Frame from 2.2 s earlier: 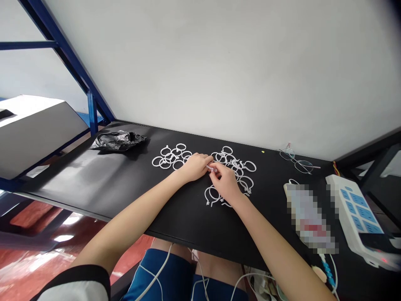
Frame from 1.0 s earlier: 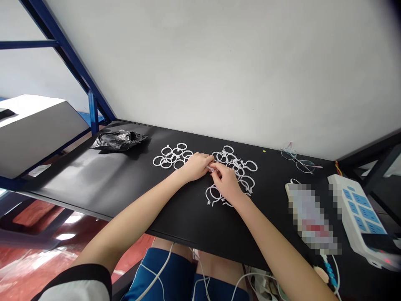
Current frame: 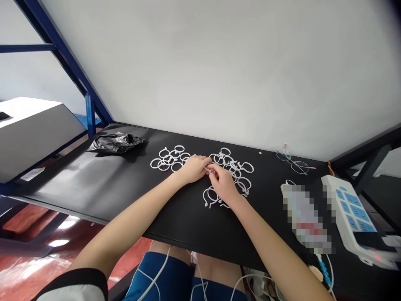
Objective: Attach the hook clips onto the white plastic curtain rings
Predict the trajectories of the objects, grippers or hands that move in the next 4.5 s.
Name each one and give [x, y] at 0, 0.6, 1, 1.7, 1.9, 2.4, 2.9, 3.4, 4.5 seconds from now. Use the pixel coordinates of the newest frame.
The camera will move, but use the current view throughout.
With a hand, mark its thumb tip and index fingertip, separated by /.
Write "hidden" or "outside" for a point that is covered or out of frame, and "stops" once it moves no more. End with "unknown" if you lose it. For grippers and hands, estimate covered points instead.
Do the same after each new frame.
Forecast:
white plastic curtain ring: [208, 170] [207, 168] [208, 165] [207, 160] [209, 157] [207, 163] [205, 167] [205, 167] [194, 165]
left hand: [208, 168]/[208, 168] [208, 165]/[208, 167] [207, 163]/[210, 165] [205, 156]/[209, 156] [209, 154]/[211, 154] [211, 157]/[211, 163] [205, 156]/[208, 166] [205, 156]/[206, 166] [193, 149]/[190, 155]
right hand: [213, 172]/[205, 170] [211, 171]/[205, 172] [213, 169]/[207, 168] [214, 166]/[212, 167] [217, 164]/[215, 165] [212, 168]/[210, 171] [208, 173]/[203, 177] [207, 173]/[202, 177] [214, 171]/[210, 168]

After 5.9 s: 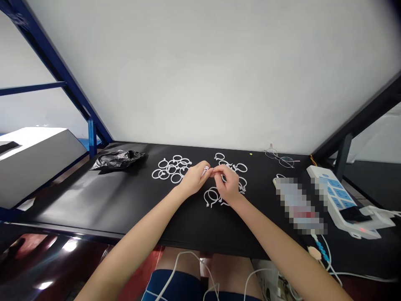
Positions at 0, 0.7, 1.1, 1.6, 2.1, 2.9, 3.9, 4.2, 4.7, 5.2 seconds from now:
left hand: [212, 169]/[210, 172] [204, 172]/[205, 173] [207, 170]/[200, 178] [206, 171]/[201, 180] [204, 172]/[203, 179] [206, 173]/[201, 180] [203, 175]/[200, 178] [203, 175]/[200, 179] [209, 170]/[210, 164] [213, 171]/[215, 171]
right hand: [217, 172]/[212, 174] [206, 174]/[204, 173] [203, 177]/[201, 176] [202, 179]/[199, 179] [202, 179]/[199, 179] [203, 177]/[200, 180] [201, 178]/[200, 181] [202, 178]/[200, 182] [211, 171]/[209, 171] [220, 165]/[215, 162]

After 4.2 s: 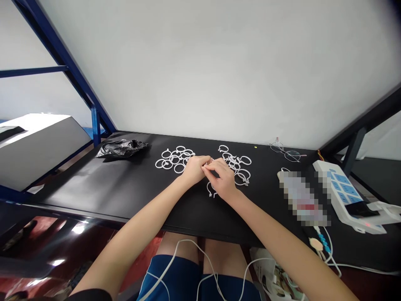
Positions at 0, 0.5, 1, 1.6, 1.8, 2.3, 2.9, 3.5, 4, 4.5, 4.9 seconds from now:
white plastic curtain ring: [206, 163] [210, 159] [217, 153] [215, 152] [213, 153] [204, 154] [199, 157] [201, 153] stops
left hand: [207, 166]/[204, 169] [213, 161]/[214, 155] [217, 161]/[219, 162] [214, 158]/[215, 161] [215, 160]/[215, 163] [209, 157]/[206, 161] [199, 158]/[199, 159] [206, 157]/[207, 159] [210, 160]/[213, 160] stops
right hand: [206, 168]/[205, 172] [215, 161]/[214, 161] [225, 155]/[220, 153] [221, 156]/[218, 154] [219, 157]/[215, 155] [213, 166]/[210, 164] [216, 167]/[211, 166] [212, 166]/[211, 169] [215, 160]/[211, 161] [216, 158]/[213, 158] [220, 155]/[215, 157]

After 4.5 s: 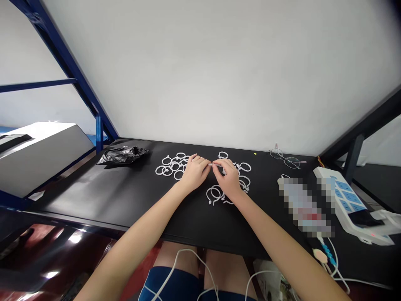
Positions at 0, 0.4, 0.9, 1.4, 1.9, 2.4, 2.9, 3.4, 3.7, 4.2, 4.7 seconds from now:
left hand: [209, 165]/[211, 167] [210, 165]/[212, 166] [211, 168]/[212, 170] [211, 170]/[211, 173] [212, 172]/[214, 169] [211, 173]/[216, 169] [209, 174]/[210, 173] [207, 174]/[205, 176] [207, 175]/[204, 177] [206, 175]/[203, 176] [213, 171]/[212, 164]
right hand: [215, 165]/[212, 165] [219, 162]/[214, 164] [218, 162]/[214, 164] [216, 164]/[212, 164] [216, 165]/[210, 164] [209, 172]/[207, 175] [207, 173]/[204, 173] [208, 172]/[207, 174] [207, 173]/[208, 177] [207, 173]/[207, 178] [214, 167]/[211, 169]

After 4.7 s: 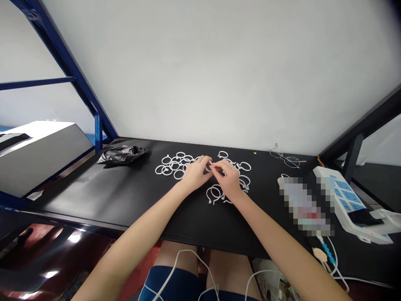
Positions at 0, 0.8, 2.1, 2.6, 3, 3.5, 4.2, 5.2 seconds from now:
left hand: [213, 170]/[212, 164] [213, 169]/[212, 171] [213, 172]/[211, 175] [213, 174]/[210, 175] [213, 174]/[211, 175] [213, 173]/[211, 175] [213, 173]/[210, 177] [212, 175]/[209, 178]

